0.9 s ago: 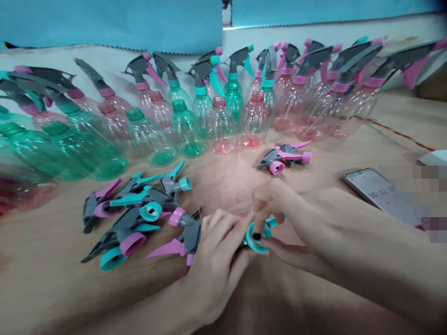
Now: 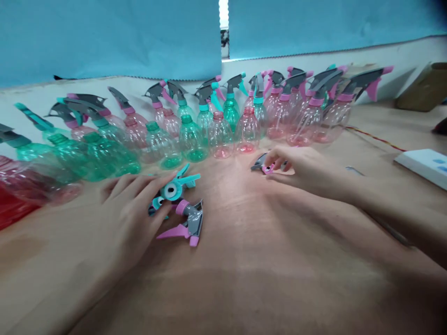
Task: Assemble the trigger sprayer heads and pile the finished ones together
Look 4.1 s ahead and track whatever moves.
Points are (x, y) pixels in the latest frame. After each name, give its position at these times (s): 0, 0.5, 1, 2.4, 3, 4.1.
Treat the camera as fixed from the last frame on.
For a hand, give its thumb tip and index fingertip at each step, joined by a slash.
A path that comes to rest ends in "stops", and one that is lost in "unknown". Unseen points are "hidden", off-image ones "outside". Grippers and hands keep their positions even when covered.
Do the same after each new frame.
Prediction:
pink and grey trigger sprayer head: (262, 165) (265, 164) (246, 189) (235, 196) (232, 194) (239, 195)
left hand: (172, 195)/(179, 179) (184, 201)/(190, 190) (242, 229)/(257, 219) (238, 215)/(243, 198) (237, 210)/(242, 197) (245, 214)/(246, 204)
right hand: (266, 174)/(268, 168) (258, 174)/(268, 161) (255, 196)/(254, 190) (255, 213)/(248, 195) (255, 214)/(244, 204) (251, 225)/(246, 211)

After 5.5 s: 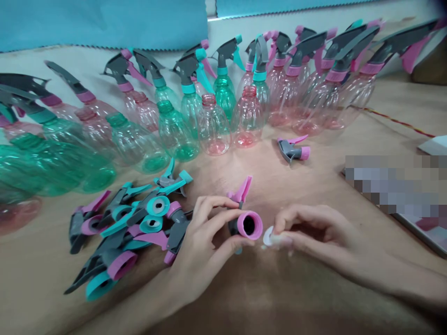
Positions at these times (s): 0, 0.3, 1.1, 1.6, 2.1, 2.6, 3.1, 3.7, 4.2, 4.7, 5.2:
pink and grey trigger sprayer head: (242, 220) (246, 225) (255, 233) (252, 237) (245, 232) (240, 225) (238, 222) (230, 221) (239, 225) (221, 257) (208, 273)
white gasket ring: (270, 237) (274, 243) (261, 242) (261, 244) (254, 237) (248, 228) (247, 228) (241, 224) (247, 230) (231, 264) (212, 280)
left hand: (244, 232)/(248, 219) (250, 238)/(251, 223) (259, 250)/(264, 222) (253, 246)/(265, 228) (256, 249)/(260, 228) (248, 241)/(253, 217) (247, 240)/(252, 214) (243, 235)/(244, 216) (247, 241)/(255, 218) (227, 272)/(236, 247) (211, 286)/(219, 261)
right hand: (278, 243)/(281, 249) (276, 252)/(281, 237) (277, 251)/(284, 239) (274, 255)/(269, 251) (273, 246)/(282, 247) (268, 238)/(281, 249) (264, 238)/(271, 246) (254, 230)/(262, 247) (267, 234)/(266, 241) (245, 270)/(265, 285) (269, 319)/(247, 269)

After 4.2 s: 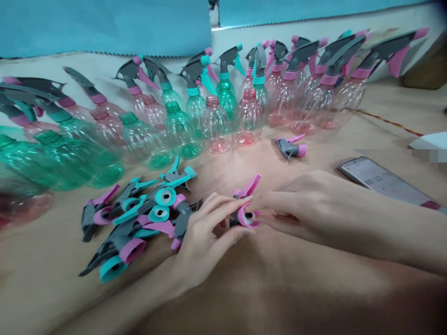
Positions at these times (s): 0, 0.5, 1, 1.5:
pink and grey trigger sprayer head: (240, 212) (224, 236) (214, 245) (200, 204)
white gasket ring: (248, 216) (233, 241) (218, 250) hidden
left hand: (248, 227)/(254, 205) (230, 251)/(238, 227) (216, 257)/(224, 233) (208, 206)/(205, 187)
right hand: (266, 218)/(265, 225) (245, 245)/(264, 258) (265, 265)/(248, 233) (300, 159)/(298, 143)

